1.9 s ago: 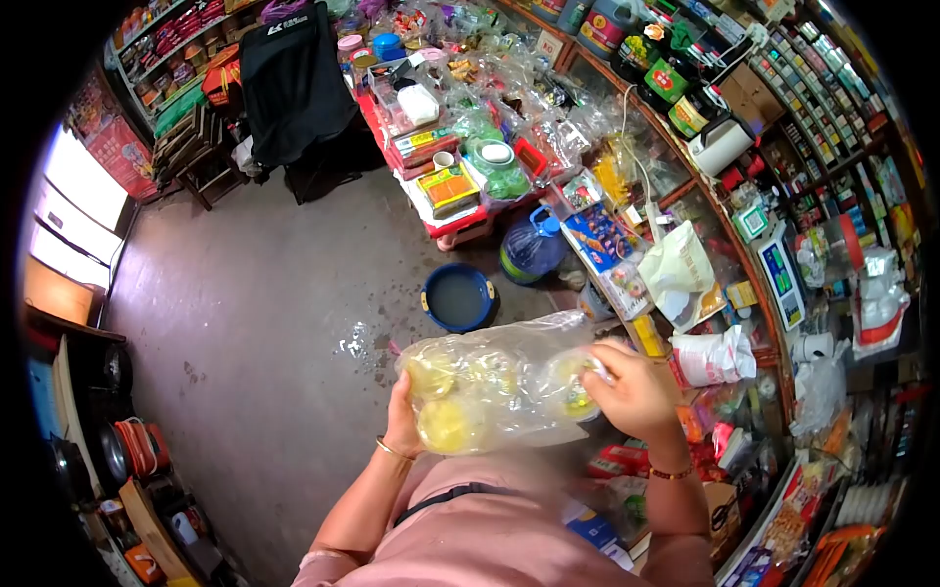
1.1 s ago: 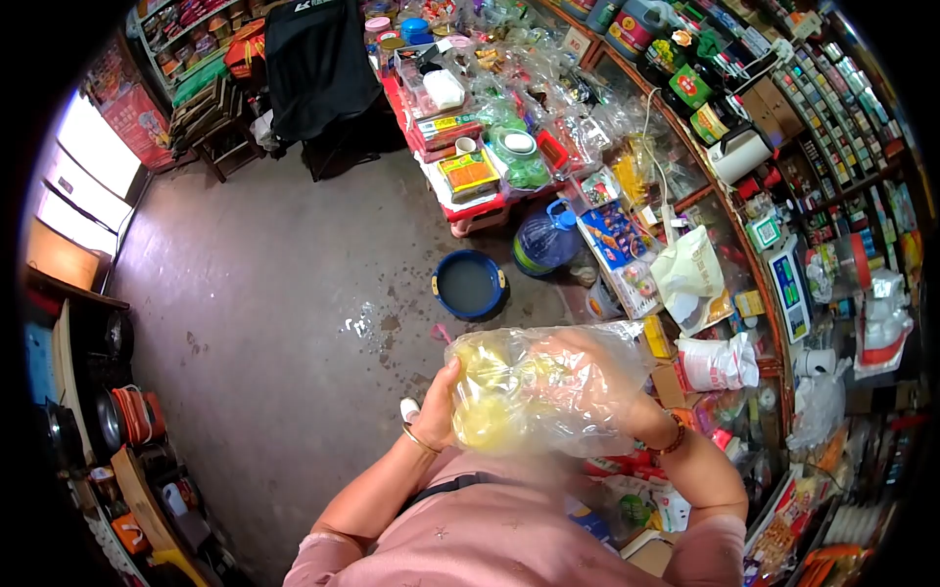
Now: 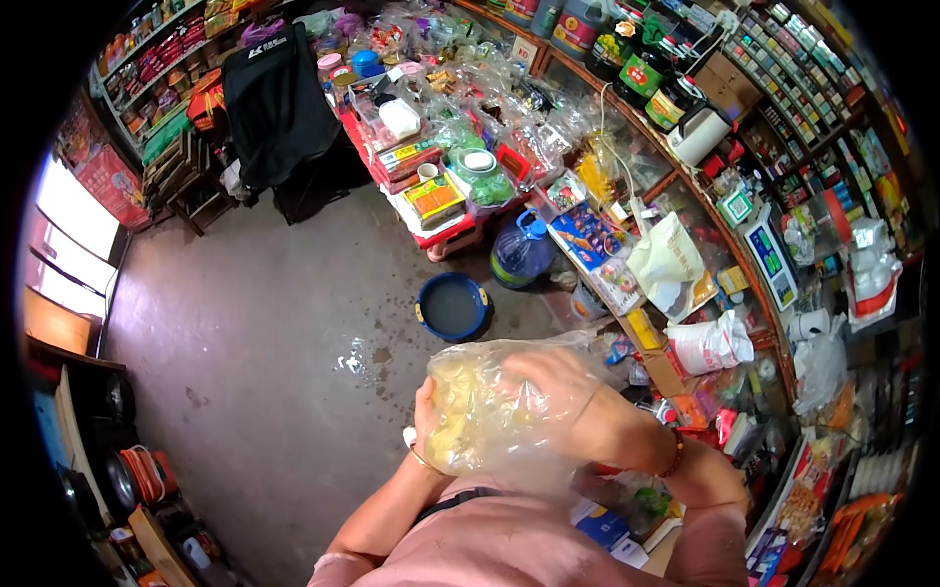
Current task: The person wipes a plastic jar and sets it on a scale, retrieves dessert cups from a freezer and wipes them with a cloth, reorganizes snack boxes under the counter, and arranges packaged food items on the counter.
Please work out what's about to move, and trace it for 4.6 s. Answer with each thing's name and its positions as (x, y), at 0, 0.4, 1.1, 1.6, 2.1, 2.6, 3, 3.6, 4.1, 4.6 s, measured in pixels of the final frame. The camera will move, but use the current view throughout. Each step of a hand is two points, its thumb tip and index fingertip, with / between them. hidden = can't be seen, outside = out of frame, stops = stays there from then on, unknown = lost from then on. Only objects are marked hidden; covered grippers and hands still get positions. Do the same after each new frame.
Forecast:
clear plastic bag: (507, 405) (458, 392) (447, 409) (448, 402) (455, 401) (454, 406) (454, 408) (467, 413) (468, 412) (454, 410)
bunch of yellow dessert cups: (461, 414) (426, 404) (417, 424) (416, 418) (427, 415) (425, 416) (425, 418) (438, 426) (439, 425) (424, 421)
yellow dessert cup: (508, 402) (663, 372) (612, 362) (635, 378) (645, 377) (685, 367) (697, 378) (697, 399) (671, 388) (662, 359)
left hand: (433, 374)/(482, 361) (390, 370)/(429, 353) (411, 383)/(423, 367) (416, 377)/(425, 361) (441, 383)/(435, 364) (394, 380)/(431, 358) (390, 383)/(428, 365) (449, 393)/(448, 375) (454, 399)/(446, 377) (394, 385)/(429, 366)
right hand: (528, 426)/(507, 373) (717, 358)/(639, 318) (579, 391)/(647, 321) (597, 397)/(695, 346) (599, 402)/(699, 333) (731, 377)/(662, 321) (736, 378)/(665, 322) (737, 401)/(668, 332) (682, 440)/(675, 335) (630, 386)/(687, 331)

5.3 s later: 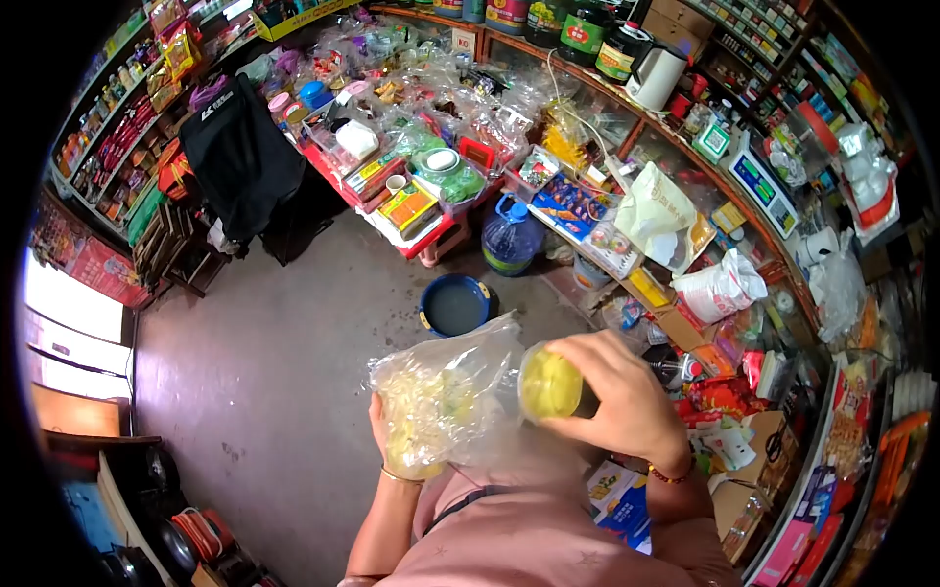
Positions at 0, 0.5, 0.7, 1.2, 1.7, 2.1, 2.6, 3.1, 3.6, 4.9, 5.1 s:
clear plastic bag: (445, 396) (526, 402) (537, 408) (540, 410) (481, 388) (402, 391) (222, 461) (155, 536) (118, 529) (96, 473) (109, 470)
bunch of yellow dessert cups: (419, 421) (482, 419) (489, 423) (494, 415) (464, 401) (409, 410) (261, 471) (183, 536) (135, 532) (107, 476) (122, 471)
yellow dessert cup: (549, 383) (515, 402) (526, 406) hidden hidden hidden hidden hidden hidden hidden hidden
left hand: (375, 387)/(416, 363) (450, 383)/(497, 373) (465, 387)/(507, 381) (465, 377)/(509, 384) (414, 358)/(451, 384) (351, 363)/(377, 399) (207, 454)/(227, 447) (162, 530)/(170, 518) (132, 533)/(134, 524) (110, 472)/(112, 470) (121, 470)/(122, 468)
right hand: (555, 409)/(564, 338) (519, 425)/(511, 365) (522, 418)/(525, 376) (534, 404)/(521, 402) (493, 385)/(478, 390) (429, 409)/(415, 407) (266, 455)/(249, 450) (166, 520)/(174, 525) (121, 519)/(131, 527) (103, 469)/(109, 472) (118, 463)/(124, 468)

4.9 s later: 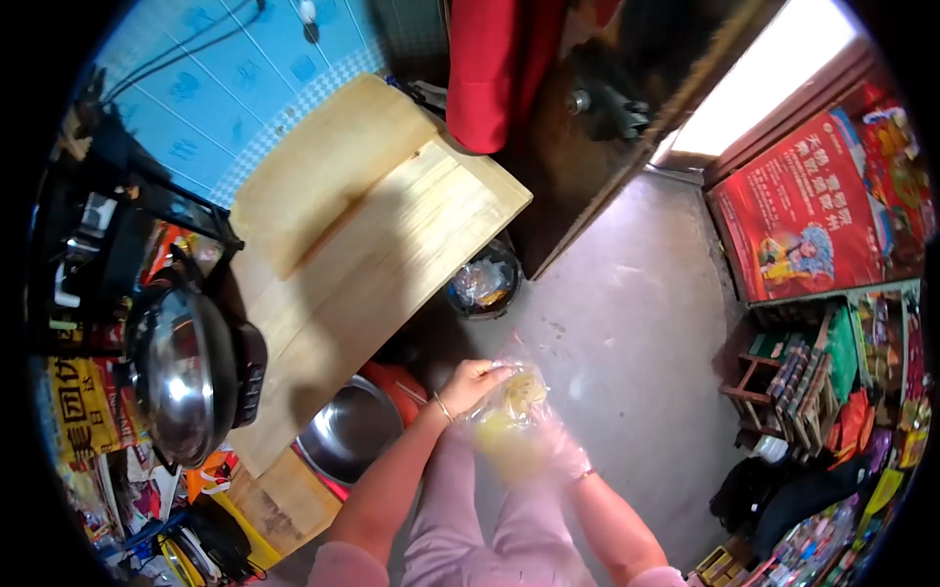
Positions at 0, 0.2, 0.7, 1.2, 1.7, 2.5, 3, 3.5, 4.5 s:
clear plastic bag: (517, 415) (509, 353) (485, 295) (489, 269) (498, 287) (702, 572) hidden hidden hidden
bunch of yellow dessert cups: (508, 436) (513, 404) (537, 380) (554, 393) (565, 405) outside outside outside outside
left hand: (507, 377)/(512, 376) (497, 328)/(503, 328) (465, 288)/(470, 287) (486, 290)/(493, 285) (494, 317)/(486, 312) outside outside outside outside
right hand: (530, 411)/(515, 398) (531, 364)/(513, 366) (543, 339)/(524, 347) (570, 358)/(542, 361) (590, 372)/(561, 372) outside outside outside outside

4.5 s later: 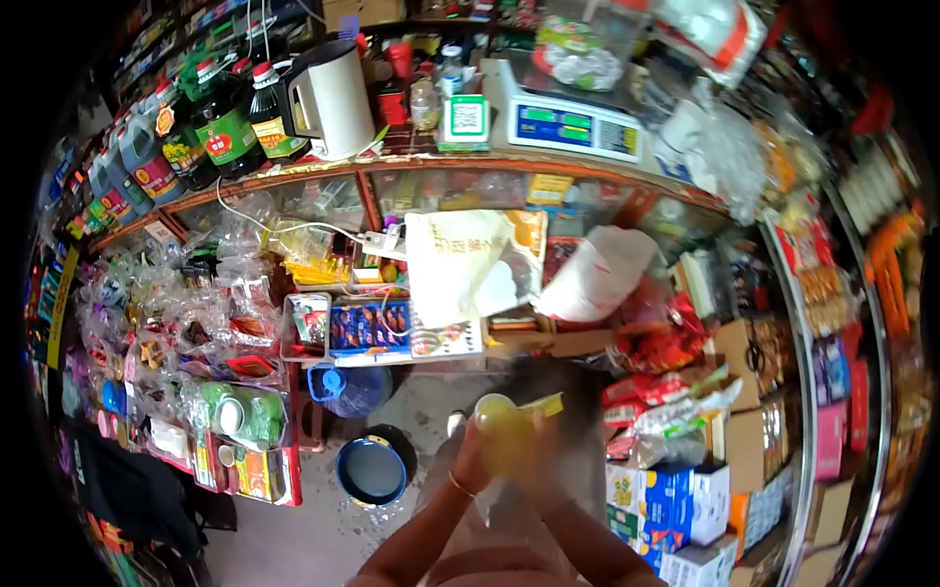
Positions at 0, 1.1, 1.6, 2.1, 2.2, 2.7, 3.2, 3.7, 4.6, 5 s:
bunch of yellow dessert cups: (508, 431) (381, 311) (371, 314) stops
yellow dessert cup: hidden hidden (487, 315) (583, 282) (597, 276) (581, 320) (538, 349) (420, 293) (425, 332) (461, 351)
cream and orange snack bag: (473, 264) (473, 264) (473, 264) (473, 264) (473, 264) (473, 264) (473, 264) (477, 259) (504, 251) (508, 220)
left hand: (493, 435)/(494, 411) (371, 304)/(344, 294) (470, 295)/(487, 304) (560, 259)/(582, 268) (572, 254)/(595, 261) (551, 303)/(573, 306) (511, 328)/(532, 339) (408, 275)/(410, 280) (409, 316)/(430, 321) (436, 338)/(462, 340)
right hand: (531, 424)/(529, 415) (404, 295)/(392, 294) (511, 297)/(492, 327) (681, 290)/(685, 276) (688, 255)/(690, 243) (652, 227)/(652, 213) (619, 286)/(620, 275) (554, 213)/(547, 192) (547, 198)/(540, 195) (514, 241)/(509, 234)

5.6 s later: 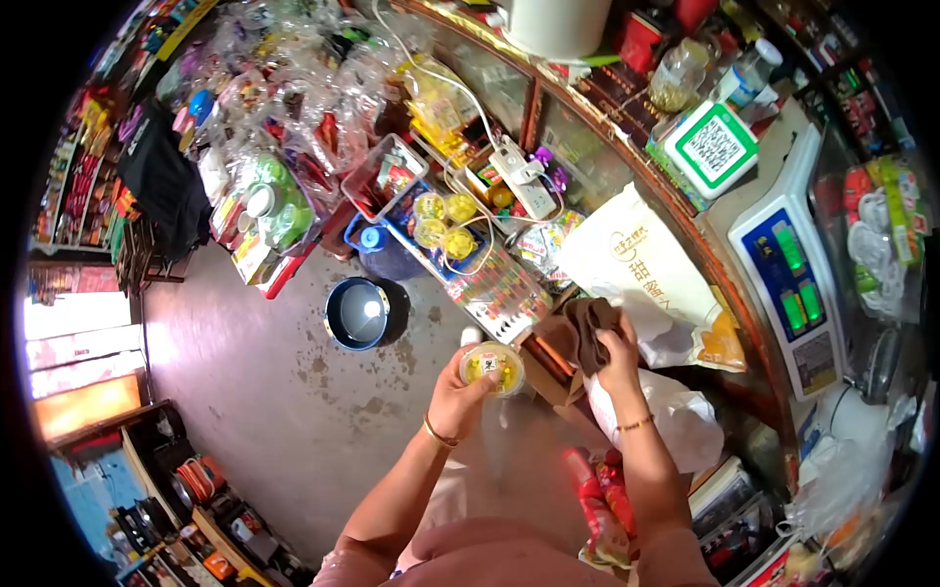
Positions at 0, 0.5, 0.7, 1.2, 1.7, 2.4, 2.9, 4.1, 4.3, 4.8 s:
yellow dessert cup: (491, 370) (406, 407) (362, 424) (327, 433) (298, 439) (237, 453) (299, 508) (314, 493) (319, 474) (320, 337)
brown cloth: (590, 330) (342, 417) (349, 376) (215, 469) (259, 453) (303, 478) (228, 517) (275, 482) (307, 449) (271, 428)
left hand: (492, 374)/(494, 349) (347, 450)/(384, 426) (282, 436)/(321, 422) (258, 463)/(267, 440) (276, 480)/(281, 447) (187, 518)/(201, 461) (265, 527)/(247, 515) (286, 538)/(199, 481) (243, 524)/(257, 434) (276, 466)/(303, 435)
right hand: (598, 330)/(598, 310) (343, 454)/(360, 424) (334, 377)/(349, 338) (218, 492)/(211, 470) (257, 478)/(266, 455) (304, 481)/(293, 459) (240, 552)/(229, 520) (264, 498)/(263, 455) (307, 474)/(303, 446) (268, 441)/(279, 414)

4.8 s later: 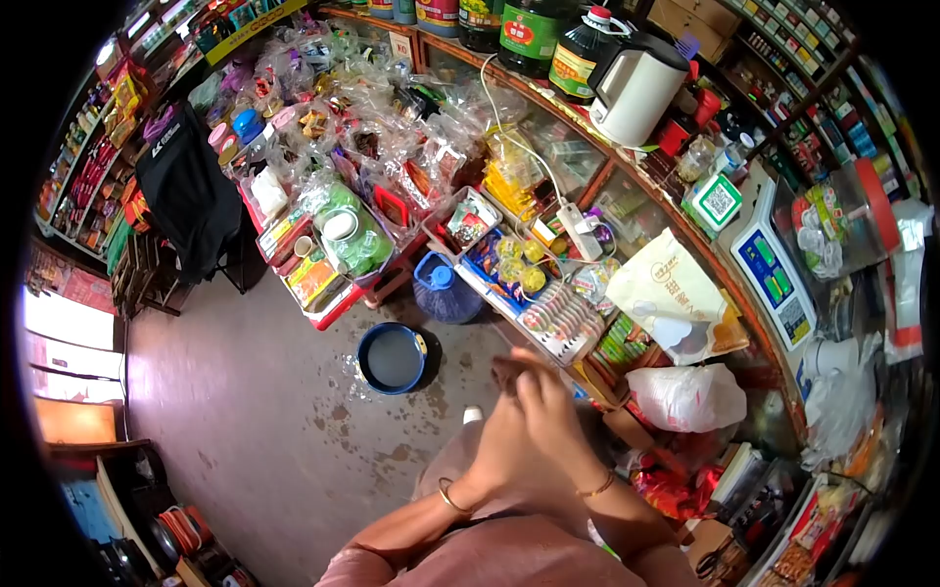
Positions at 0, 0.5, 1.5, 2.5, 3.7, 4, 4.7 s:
yellow dessert cup: (483, 326) (453, 269) (448, 225) stops
yellow dessert cup: (532, 279) (532, 279) (536, 275) hidden (422, 266) (417, 246) (420, 250)
brown cloth: (508, 374) (636, 363) (620, 309) (509, 166) (428, 217) (454, 235) (447, 210)
left hand: (522, 406)/(530, 381) (466, 260)/(452, 245) (539, 277)/(534, 259) (509, 224)/(522, 204) (401, 223)/(444, 231) (403, 231)/(416, 216) (387, 212)/(433, 231)
right hand: (527, 375)/(521, 358) (708, 341)/(666, 323) (640, 311)/(633, 308) (500, 211)/(510, 189) (418, 229)/(440, 211) (452, 234)/(453, 230) (431, 215)/(451, 198)

